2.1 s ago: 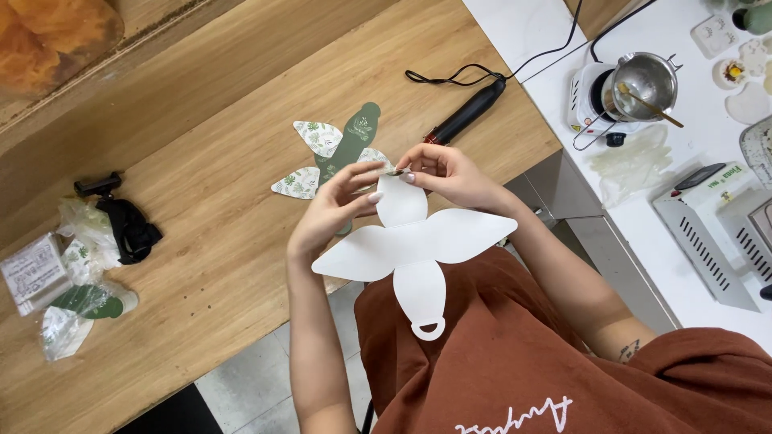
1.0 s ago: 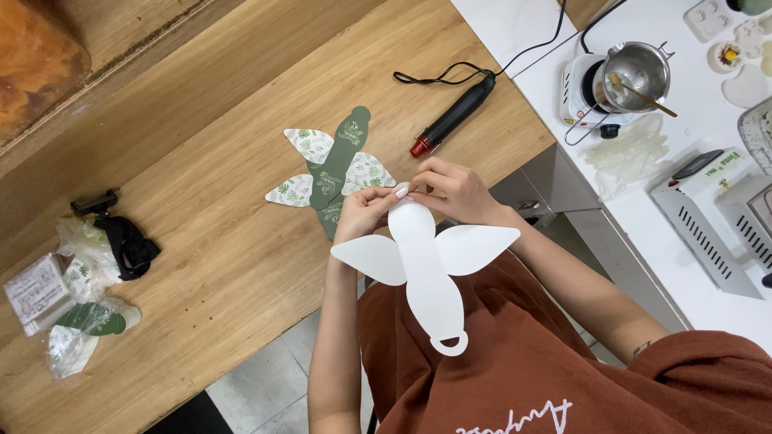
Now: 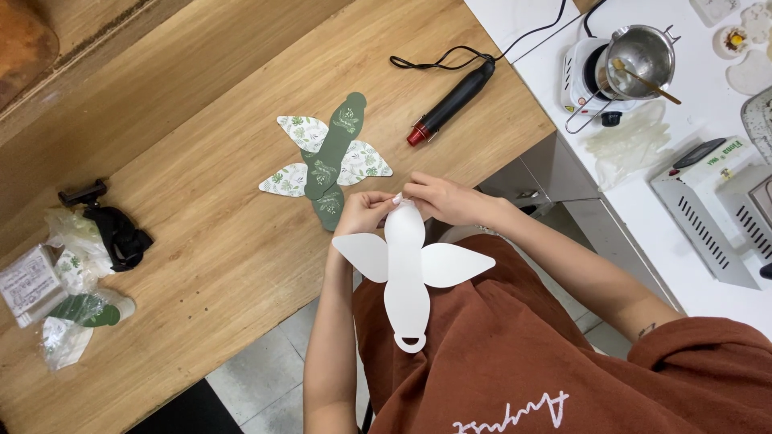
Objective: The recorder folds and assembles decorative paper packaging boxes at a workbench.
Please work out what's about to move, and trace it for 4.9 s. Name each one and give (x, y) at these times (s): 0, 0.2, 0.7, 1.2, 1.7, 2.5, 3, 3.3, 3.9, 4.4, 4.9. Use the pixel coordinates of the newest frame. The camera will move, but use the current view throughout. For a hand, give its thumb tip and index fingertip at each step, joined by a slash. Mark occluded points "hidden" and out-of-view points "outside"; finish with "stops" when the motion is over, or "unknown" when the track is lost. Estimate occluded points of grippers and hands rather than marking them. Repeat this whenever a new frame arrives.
four-petal paper box blank with leaf print and white inside: (405, 263) (404, 262) (339, 245) (344, 247) (362, 235) (403, 204) (394, 229) stops
left hand: (399, 198)/(402, 200) (397, 198)/(400, 200) (301, 189)/(308, 189) (311, 187)/(318, 187) (324, 180)/(330, 181) (349, 168)/(322, 139) (395, 166)/(399, 150) (397, 166)/(401, 152) (400, 170)/(402, 153) (398, 171)/(401, 154) (405, 187)/(399, 163)
right hand: (414, 208)/(410, 199) (411, 206)/(408, 199) (430, 185)/(439, 183) (422, 181)/(429, 177) (427, 167)/(432, 176) (432, 149)/(417, 136) (420, 161)/(404, 131) (418, 159)/(400, 134) (419, 157)/(418, 134) (419, 159)/(407, 153) (420, 153)/(404, 162)

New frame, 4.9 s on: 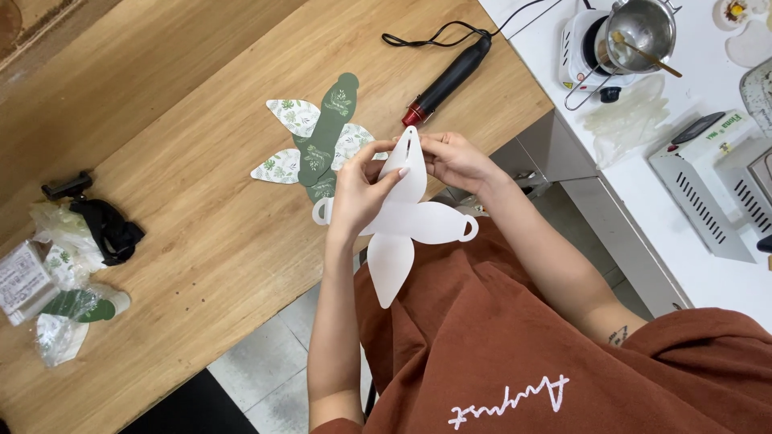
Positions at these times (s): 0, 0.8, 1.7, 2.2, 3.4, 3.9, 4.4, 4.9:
four-petal paper box blank with leaf print and white inside: (396, 218) (391, 228) (353, 207) (350, 173) (395, 162) (392, 210) (382, 222) (391, 220)
left hand: (404, 170)/(397, 146) (395, 178)/(381, 156) (325, 160)/(303, 140) (297, 152)/(260, 141) (312, 159)/(253, 159) (316, 160)/(309, 144) (373, 158)/(367, 142) (376, 156)/(373, 139)
right hand: (418, 135)/(401, 145) (397, 157)/(391, 131) (414, 157)/(419, 151) (432, 117)/(416, 125) (417, 93)/(421, 78) (411, 136)/(389, 100) (395, 146)/(369, 117) (395, 143)/(375, 122)

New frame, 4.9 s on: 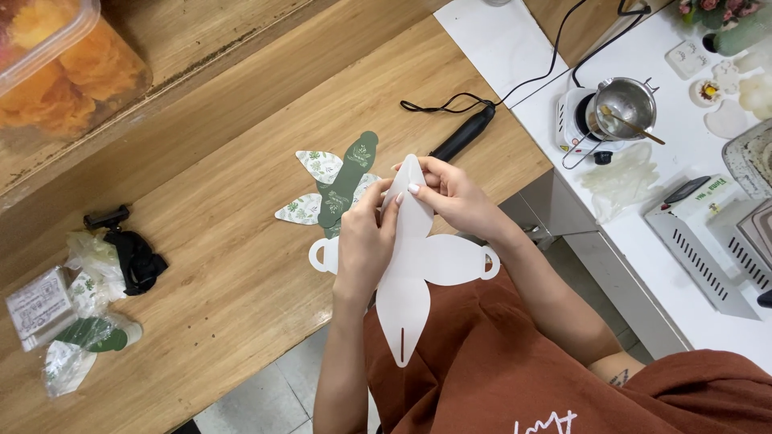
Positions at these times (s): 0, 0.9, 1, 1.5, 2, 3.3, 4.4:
four-petal paper box blank with leaf print and white inside: (408, 256) (412, 258) (416, 256) (431, 247) (418, 243) (416, 258) (354, 218)
left hand: (397, 197)/(393, 183) (403, 198)/(401, 187) (402, 196)/(402, 184) (404, 188)/(404, 184) (373, 180)/(389, 172) (377, 182)/(387, 182) (262, 187)/(275, 172)
right hand: (413, 186)/(396, 168) (435, 178)/(420, 170) (443, 176)/(421, 168) (424, 181)/(420, 181) (400, 209)/(404, 200) (401, 205)/(405, 202) (436, 212)/(440, 213)

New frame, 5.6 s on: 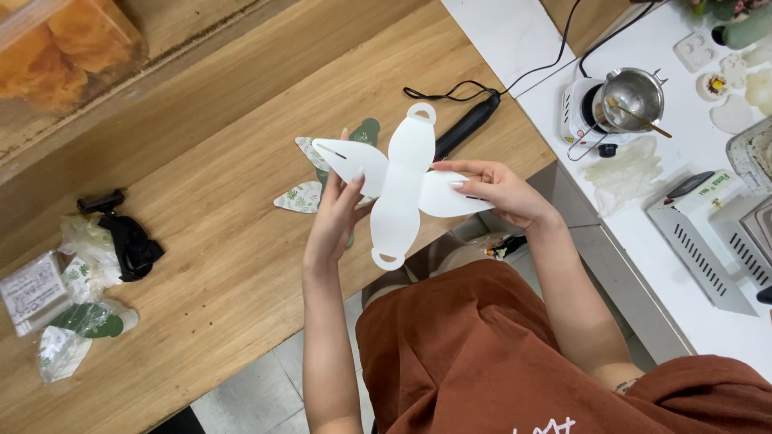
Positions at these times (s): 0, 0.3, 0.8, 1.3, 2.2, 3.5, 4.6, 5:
four-petal paper box blank with leaf print and white inside: (403, 184) (396, 203) (428, 223) (420, 186) (381, 175) (435, 247) (439, 193) (416, 194)
left hand: (357, 169)/(345, 141) (373, 180)/(368, 141) (394, 188)/(406, 163) (348, 220)/(396, 154) (357, 181)/(331, 153) (425, 225)/(441, 220) (313, 200)/(388, 154) (391, 174)/(364, 151)
right hand: (455, 186)/(436, 166) (456, 167)/(419, 168) (455, 180)/(437, 155) (446, 160)/(441, 132) (459, 174)/(436, 150) (438, 192)/(415, 181) (456, 157)/(461, 121) (451, 158)/(453, 133)

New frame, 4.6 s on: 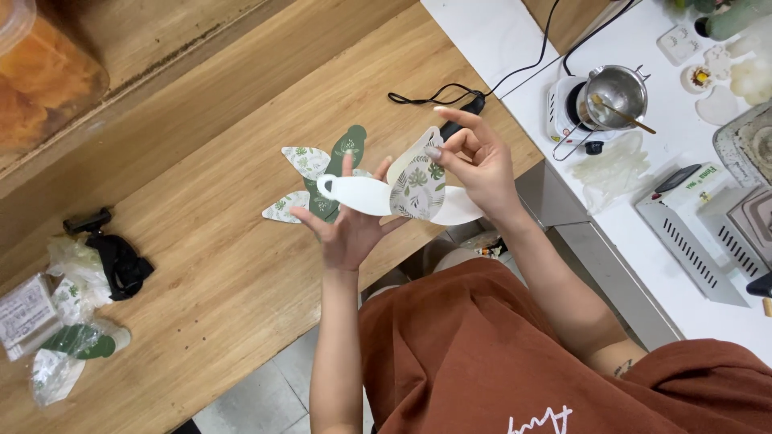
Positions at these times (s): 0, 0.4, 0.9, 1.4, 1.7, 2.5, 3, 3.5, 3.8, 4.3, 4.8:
four-petal paper box blank with leaf print and white inside: (415, 193) (393, 194) (378, 199) stops
left hand: (288, 206)/(364, 155) (366, 175)/(340, 153) (339, 182)/(338, 152) (335, 186)/(340, 153) (341, 183)/(343, 152) (340, 187)/(333, 154) (339, 181)/(326, 149) (341, 183)/(332, 153) (336, 183)/(327, 145) (354, 188)/(328, 138) (363, 193)/(328, 135)
right hand: (429, 156)/(433, 119) (425, 156)/(426, 131) (420, 164)/(418, 150) (417, 173)/(414, 148) (423, 165)/(418, 156) (428, 166)/(425, 158) (431, 175)/(426, 170) (430, 171)/(425, 166) (425, 172)/(423, 169) stops

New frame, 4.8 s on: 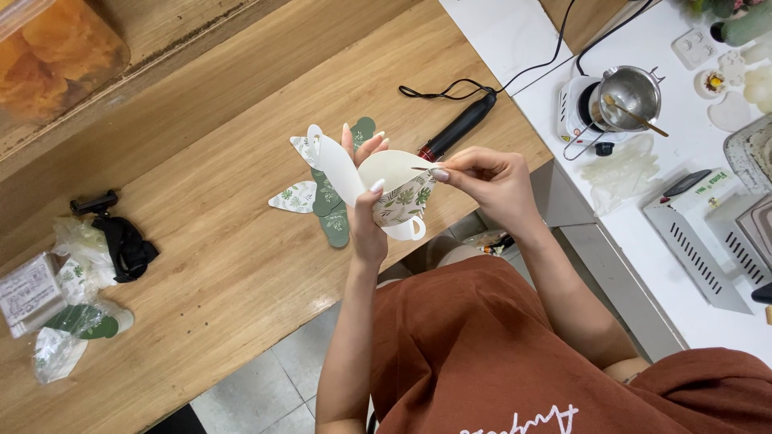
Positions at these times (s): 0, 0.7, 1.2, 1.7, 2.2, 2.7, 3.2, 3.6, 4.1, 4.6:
left hand: (379, 188)/(344, 129) (378, 186)/(346, 130) (373, 183)/(359, 137) (357, 177)/(355, 138) (363, 178)/(355, 135) (362, 178)/(354, 137) (355, 177)/(355, 138) (363, 177)/(357, 137) (349, 176)/(352, 140) (366, 178)/(355, 139)
right hand: (443, 173)/(441, 170) (440, 170)/(437, 169) (444, 155)/(440, 160) (436, 161)/(438, 169) (430, 166)/(432, 170) (427, 163)/(428, 167) (424, 167)/(423, 169) (425, 166)/(423, 169) (420, 172)/(417, 173) (418, 170)/(416, 174)

